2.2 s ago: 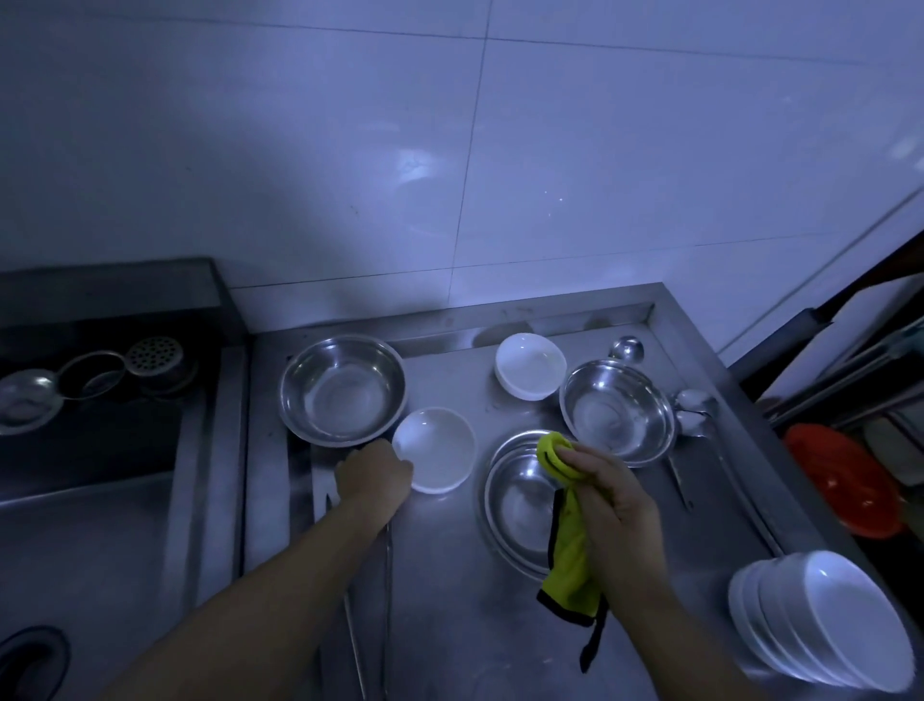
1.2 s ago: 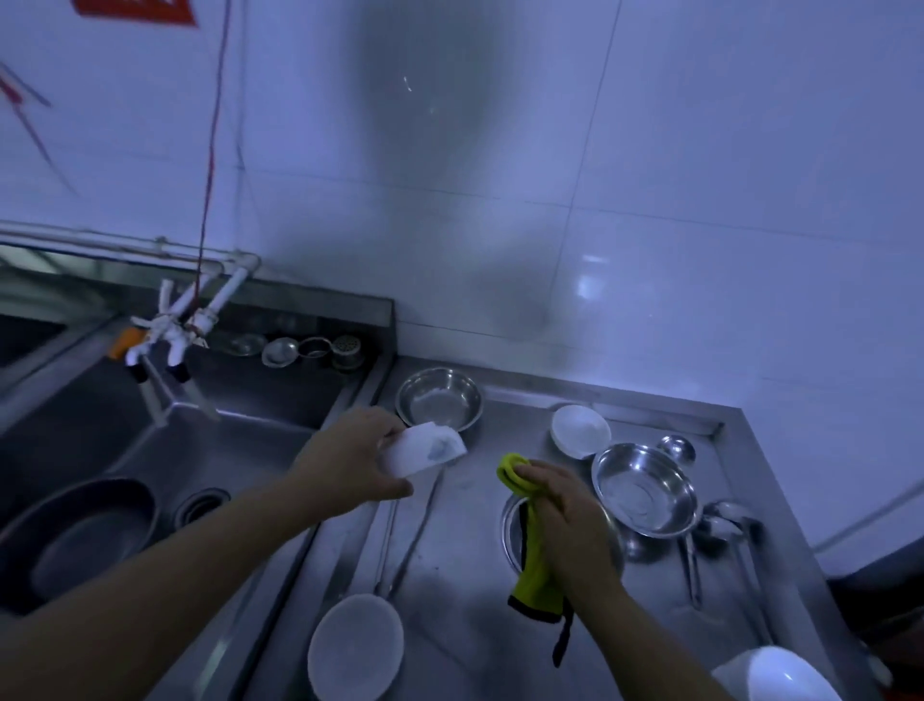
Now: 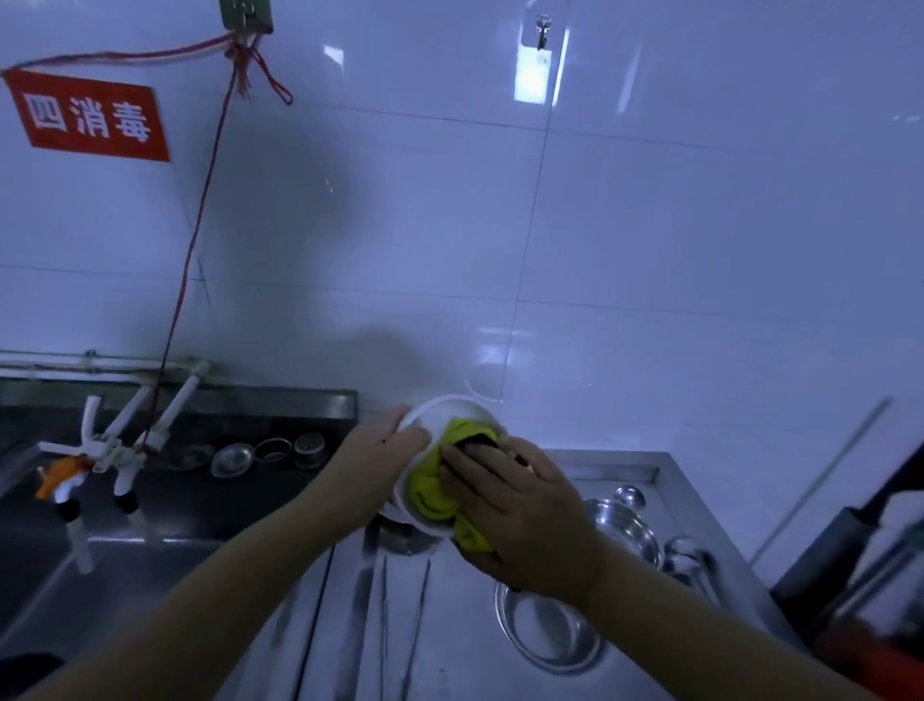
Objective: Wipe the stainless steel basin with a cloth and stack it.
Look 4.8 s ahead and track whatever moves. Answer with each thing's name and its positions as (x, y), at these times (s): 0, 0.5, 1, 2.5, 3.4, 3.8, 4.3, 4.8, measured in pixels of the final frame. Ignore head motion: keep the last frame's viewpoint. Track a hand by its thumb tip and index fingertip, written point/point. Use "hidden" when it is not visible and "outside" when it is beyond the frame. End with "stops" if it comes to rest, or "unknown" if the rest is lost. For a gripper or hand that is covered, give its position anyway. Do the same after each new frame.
yellow-green cloth with black trim: (450, 477) (458, 490) (493, 469) (488, 515) (531, 537) (590, 495) (552, 460) (579, 445)
small white bowl: (448, 463) (483, 438) (510, 421) (498, 512) (527, 510) (532, 527) (540, 515) (532, 454)
left hand: (427, 429)/(434, 435) (451, 403)/(453, 424) (466, 404)/(483, 381) (487, 448)/(513, 434) (442, 523)/(471, 526) (500, 515)/(503, 521) (519, 500)/(551, 484) (486, 452)/(509, 431)
right hand: (452, 519)/(446, 467) (440, 489)/(436, 451) (478, 462)/(468, 443) (500, 526)/(485, 520) (529, 548)/(499, 518) (553, 503)/(592, 424) (550, 484)/(526, 446) (585, 440)/(578, 393)

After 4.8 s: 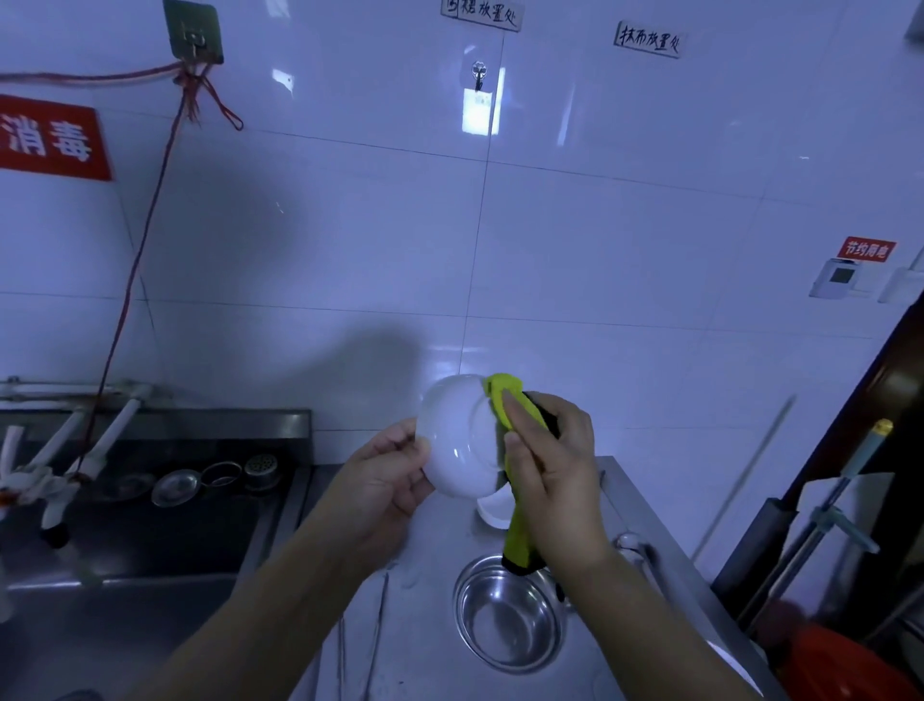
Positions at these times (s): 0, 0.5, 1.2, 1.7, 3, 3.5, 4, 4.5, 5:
yellow-green cloth with black trim: (513, 434) (519, 426) (465, 446) (506, 544) (578, 659) (508, 664) (477, 689) (450, 678) (331, 508)
small white bowl: (465, 435) (465, 439) (431, 425) (454, 495) (459, 653) (448, 667) stops
small white bowl: hidden hidden hidden outside outside outside outside (318, 668) (296, 548)
left hand: (431, 445)/(451, 425) (436, 445)/(453, 424) (427, 430)/(438, 419) (422, 485)/(435, 473) outside/(456, 692) outside outside outside/(301, 650) (283, 530)/(281, 520)
right hand: (517, 429)/(510, 388) (519, 438)/(500, 408) (456, 477)/(433, 440) (514, 478)/(492, 445) (569, 607)/(552, 587) (499, 607)/(479, 588) (466, 624)/(442, 606) (442, 606)/(419, 591) (333, 541)/(325, 512)

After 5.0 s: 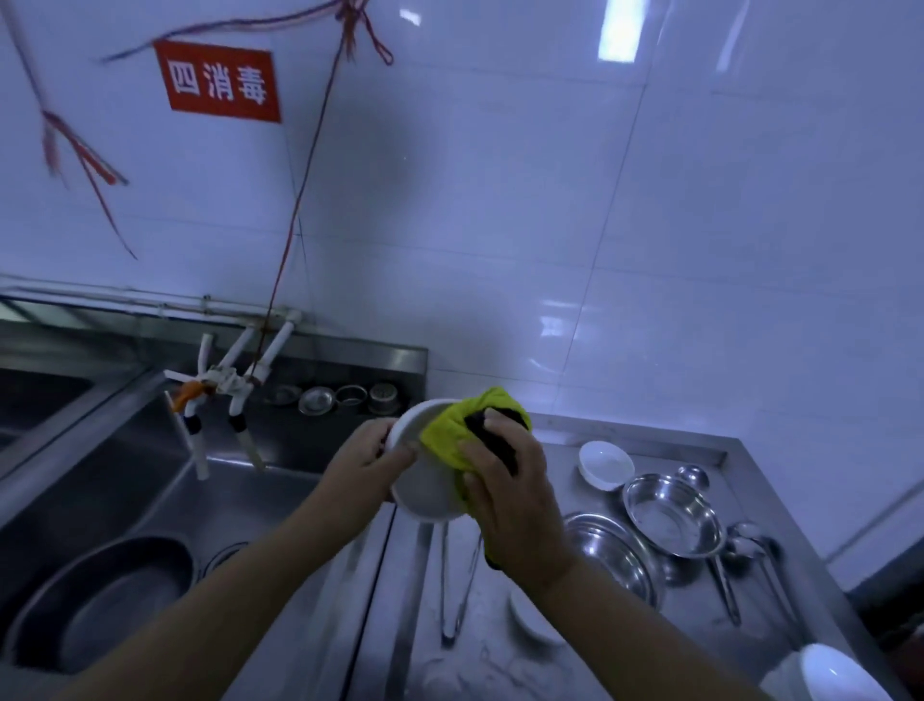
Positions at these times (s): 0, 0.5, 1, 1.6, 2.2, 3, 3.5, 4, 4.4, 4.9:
yellow-green cloth with black trim: (469, 431) (460, 435) (466, 451) (480, 433) (485, 430) (495, 418) (500, 411) (488, 446) (510, 453) (602, 434)
small white bowl: (433, 461) (461, 410) (467, 446) (479, 417) (489, 418) (498, 405) (501, 397) (502, 395) (502, 424) (516, 446)
left hand: (425, 443)/(420, 435) (427, 390)/(441, 390) (489, 397)/(493, 409) (484, 369)/(496, 376) (478, 381)/(506, 367) (488, 367)/(503, 355) (483, 363)/(500, 330) (478, 347)/(501, 329) (496, 398)/(507, 348) (487, 439)/(481, 444)
right hand: (470, 460)/(463, 433) (420, 486)/(428, 441) (484, 476)/(474, 469) (489, 441)/(481, 439) (497, 441)/(490, 435) (509, 423)/(503, 423) (509, 434)/(505, 416) (465, 472)/(466, 428) (531, 466)/(513, 462) (566, 447)/(579, 377)

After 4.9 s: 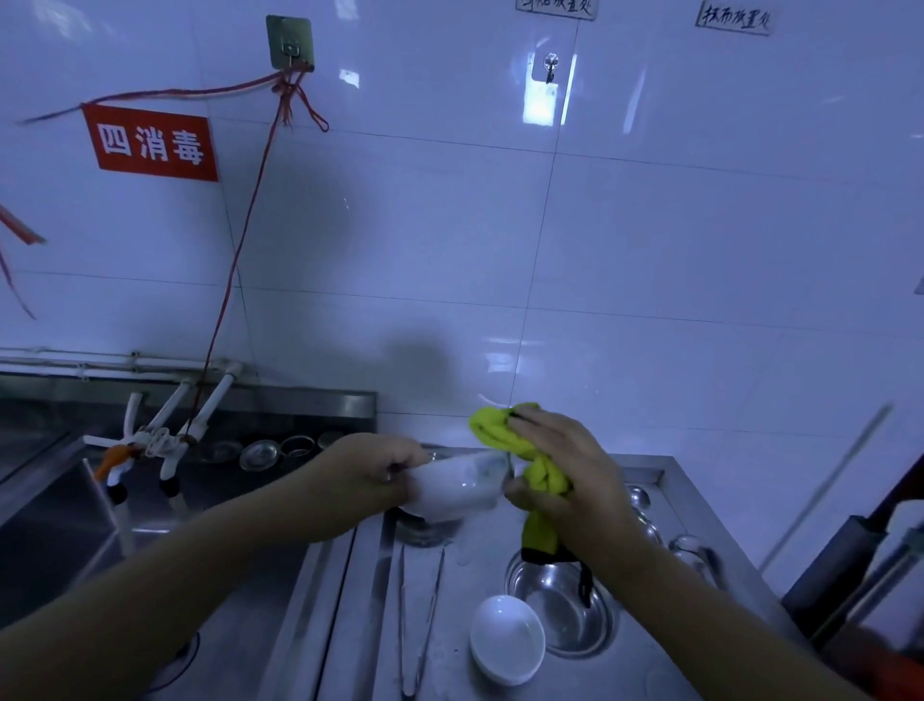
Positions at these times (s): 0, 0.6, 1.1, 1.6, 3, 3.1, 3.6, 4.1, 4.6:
yellow-green cloth with black trim: (531, 465) (502, 414) (504, 414) (508, 434) (512, 417) (525, 424) (508, 455) (469, 500) (606, 623)
small white bowl: (455, 484) (482, 453) (468, 420) (473, 416) (474, 403) (480, 406) (474, 434) (442, 466) (497, 559)
left hand: (427, 480)/(422, 486) (466, 460)/(488, 434) (440, 428)/(460, 404) (443, 417)/(463, 398) (460, 412)/(479, 399) (458, 410)/(480, 397) (434, 435)/(458, 420) (408, 458)/(440, 454) (468, 558)/(482, 566)
right hand: (501, 481)/(507, 415) (502, 418)/(476, 391) (512, 413)/(498, 373) (517, 420)/(500, 397) (501, 445)/(482, 408) (523, 440)/(509, 395) (523, 393)/(487, 353) (483, 422)/(449, 418) (641, 573)/(620, 547)

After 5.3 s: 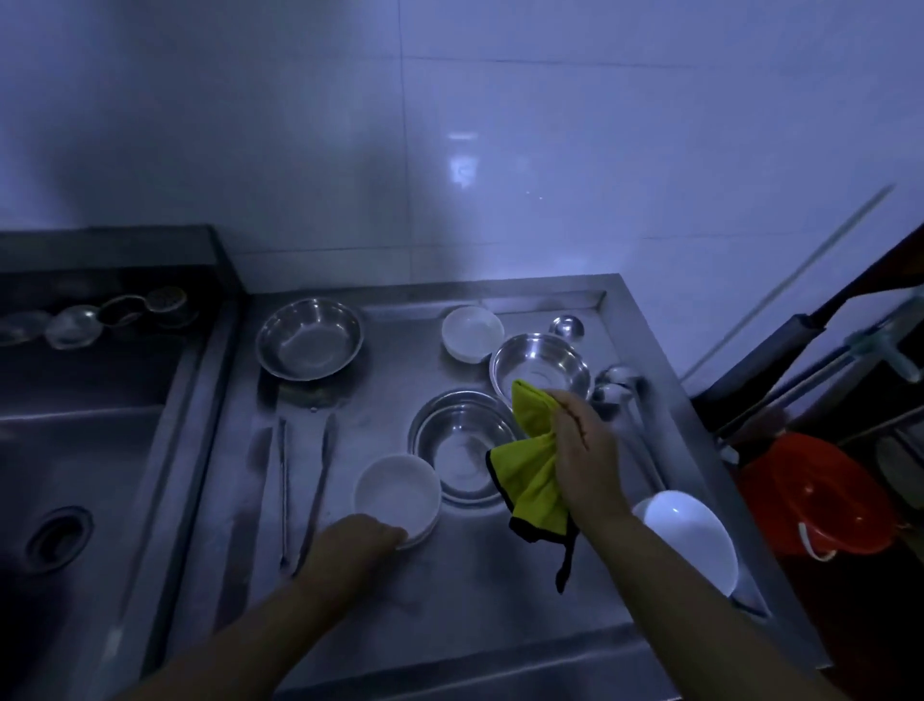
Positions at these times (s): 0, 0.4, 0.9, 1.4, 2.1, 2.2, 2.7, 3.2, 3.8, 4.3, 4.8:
yellow-green cloth with black trim: (533, 465) (531, 426) (578, 376) (545, 374) (324, 520) (294, 551) (3, 540) outside outside (21, 535) (72, 556)
small white bowl: (472, 334) (472, 334) (471, 331) (420, 333) (189, 485) (157, 497) (59, 476) (1, 482) (11, 435) (69, 474) (117, 495)
left hand: (369, 624)/(385, 582) (417, 507)/(420, 475) (468, 342)/(460, 353) (414, 357)/(415, 352) (164, 561)/(134, 495) (127, 579)/(90, 514) outside outside outside outside outside/(10, 413)
right hand: (558, 414)/(534, 398) (548, 376)/(525, 362) (598, 339)/(579, 319) (563, 331)/(547, 314) (357, 437)/(317, 430) (329, 461)/(301, 452) outside/(7, 552) outside outside (46, 561)/(57, 544) (107, 573)/(85, 563)

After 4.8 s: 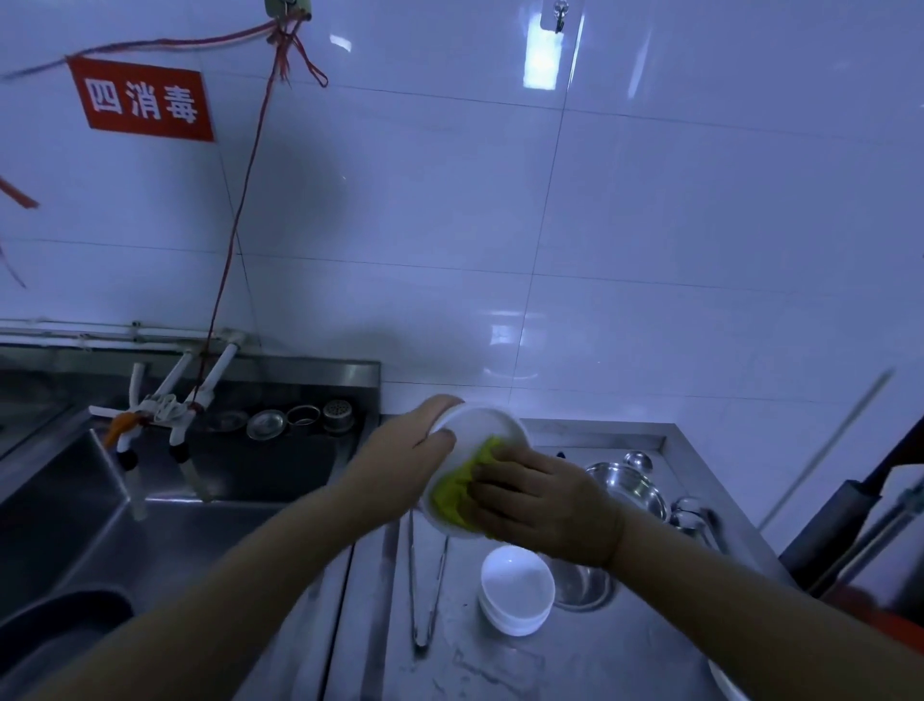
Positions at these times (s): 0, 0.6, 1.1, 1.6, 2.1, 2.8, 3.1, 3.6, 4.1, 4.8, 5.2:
yellow-green cloth with black trim: (462, 487) (454, 467) (455, 498) (450, 471) (450, 495) (516, 461) (482, 437) (526, 447) (518, 479) (482, 451) (512, 474)
small white bowl: (474, 465) (476, 435) (460, 429) (458, 433) (448, 466) (460, 449) (464, 437) (471, 416) (456, 411) (443, 417) (474, 443)
left hand: (448, 430)/(472, 410) (443, 416)/(466, 392) (428, 412)/(441, 388) (435, 400)/(457, 377) (443, 425)/(461, 403) (437, 470)/(442, 476) (476, 449)/(500, 437) (439, 437)/(460, 415) (417, 420)/(438, 399) (457, 422)/(474, 410) (463, 451)/(481, 433)
right hand: (477, 498)/(467, 492) (458, 487)/(452, 473) (447, 509)/(432, 466) (450, 506)/(443, 428) (464, 493)/(455, 495) (507, 458)/(514, 399) (469, 461)/(460, 425) (540, 391)/(522, 359) (533, 447)/(499, 422) (479, 442)/(461, 407) (528, 459)/(508, 422)

